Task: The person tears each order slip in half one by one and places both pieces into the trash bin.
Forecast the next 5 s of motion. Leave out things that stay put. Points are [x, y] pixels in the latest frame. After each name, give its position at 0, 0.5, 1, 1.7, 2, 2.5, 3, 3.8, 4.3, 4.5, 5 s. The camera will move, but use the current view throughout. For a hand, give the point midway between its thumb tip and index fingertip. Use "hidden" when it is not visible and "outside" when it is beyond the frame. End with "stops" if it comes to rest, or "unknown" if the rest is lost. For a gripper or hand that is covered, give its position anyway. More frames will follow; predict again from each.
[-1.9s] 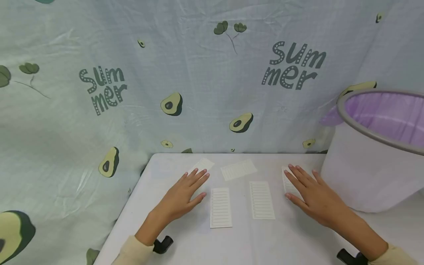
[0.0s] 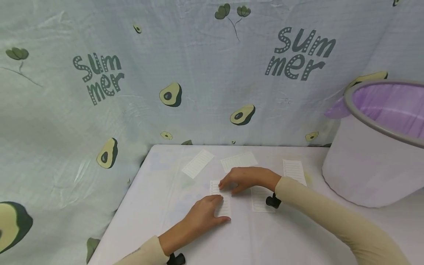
white lined order slip: [221, 199] [220, 198] [221, 199] [216, 196] [219, 192] [229, 186] [239, 182] [251, 176] [262, 172] [268, 171] [282, 170]
left hand: [223, 209] [219, 210] [212, 205] [213, 193] [215, 188] [225, 180] [233, 174] [245, 168] [256, 164] [262, 164] [276, 163]
right hand: [224, 192] [223, 194] [224, 198] [218, 193] [221, 189] [228, 182] [237, 177] [250, 170] [262, 166] [268, 166] [282, 166]

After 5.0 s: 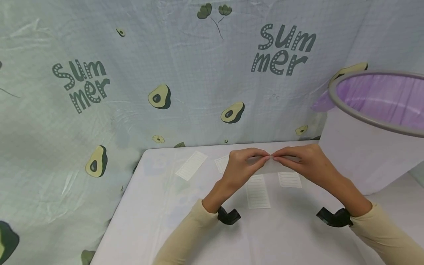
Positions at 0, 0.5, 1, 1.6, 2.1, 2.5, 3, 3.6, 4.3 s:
white lined order slip: [272, 165] [283, 159] [294, 154] [305, 149] [319, 151] [328, 147] [339, 147] [344, 152] [366, 147]
left hand: [266, 159] [278, 153] [288, 146] [299, 138] [311, 138] [321, 134] [331, 130] [336, 137] [350, 132]
right hand: [272, 161] [283, 154] [293, 148] [305, 139] [319, 138] [331, 134] [344, 130] [350, 138] [366, 127]

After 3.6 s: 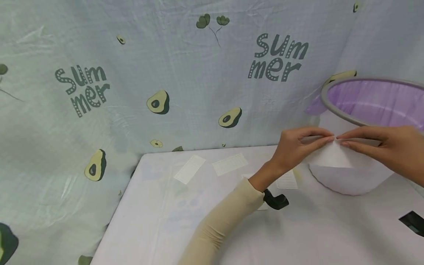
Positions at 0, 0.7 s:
white lined order slip: [337, 153] [356, 149]
left hand: [328, 139] [341, 134]
right hand: [341, 140] [355, 130]

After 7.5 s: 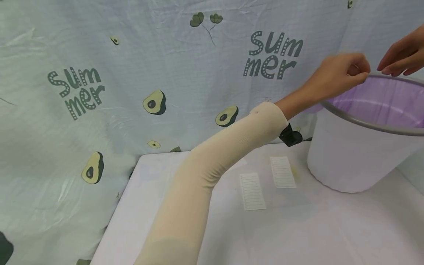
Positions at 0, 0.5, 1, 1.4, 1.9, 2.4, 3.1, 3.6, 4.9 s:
left hand: [364, 77] [323, 93] [288, 111] [275, 121] [264, 133] [248, 145] [235, 151] [228, 155] [221, 165]

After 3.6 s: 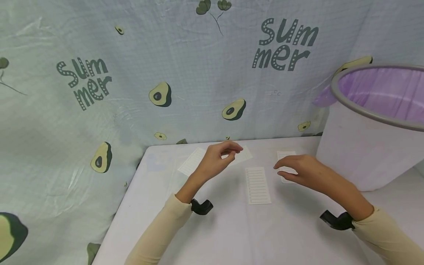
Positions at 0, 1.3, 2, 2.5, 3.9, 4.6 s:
white lined order slip: [235, 156] [235, 156] [235, 156] [235, 156] [238, 158] [245, 158]
left hand: [235, 151] [228, 161] [230, 162] [229, 161] [233, 159] [240, 149]
right hand: [274, 173] [243, 158] [237, 158] [238, 159] [240, 158] [243, 150]

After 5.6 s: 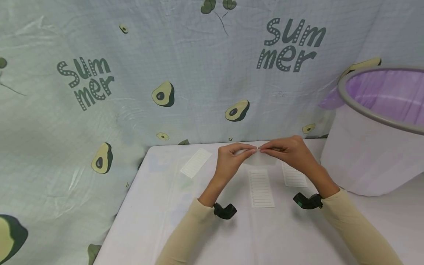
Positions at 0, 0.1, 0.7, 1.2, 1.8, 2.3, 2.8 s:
white lined order slip: [258, 158] [261, 159] [269, 160] [275, 158] [289, 156] [303, 156] [307, 154]
left hand: [253, 150] [254, 151] [262, 152] [269, 150] [284, 146] [297, 145] [301, 142]
right hand: [260, 152] [262, 152] [273, 153] [275, 152] [288, 149] [302, 147] [309, 145]

